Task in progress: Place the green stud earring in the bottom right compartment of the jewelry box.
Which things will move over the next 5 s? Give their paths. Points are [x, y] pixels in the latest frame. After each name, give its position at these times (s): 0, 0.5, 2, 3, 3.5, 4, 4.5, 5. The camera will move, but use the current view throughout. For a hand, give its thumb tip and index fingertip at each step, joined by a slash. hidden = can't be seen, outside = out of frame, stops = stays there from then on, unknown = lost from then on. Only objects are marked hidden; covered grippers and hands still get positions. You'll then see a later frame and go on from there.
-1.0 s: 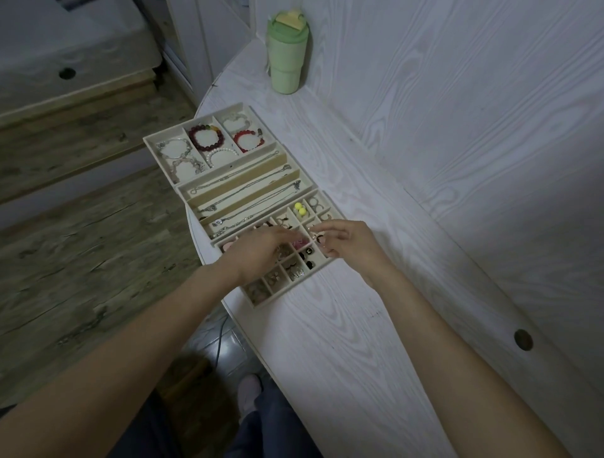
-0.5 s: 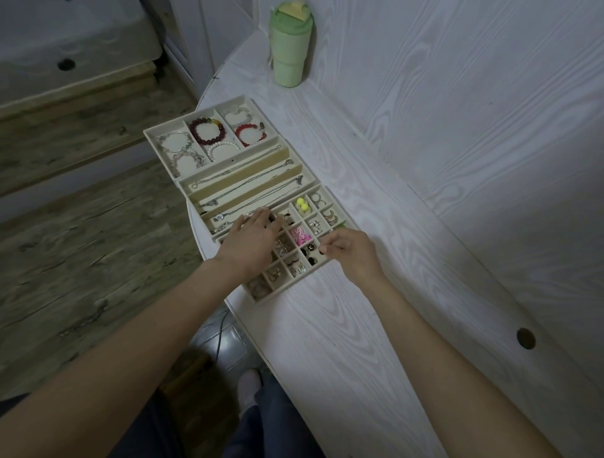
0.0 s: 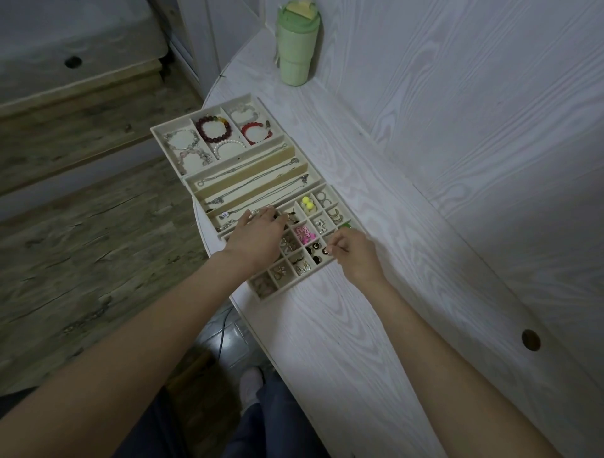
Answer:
right hand: [332, 247]/[328, 246] [339, 252]/[325, 257] [336, 234]/[330, 242] [346, 226]/[334, 228] [330, 241]/[321, 247] [336, 247]/[327, 248] [337, 246]/[329, 249] [338, 250]/[334, 251]

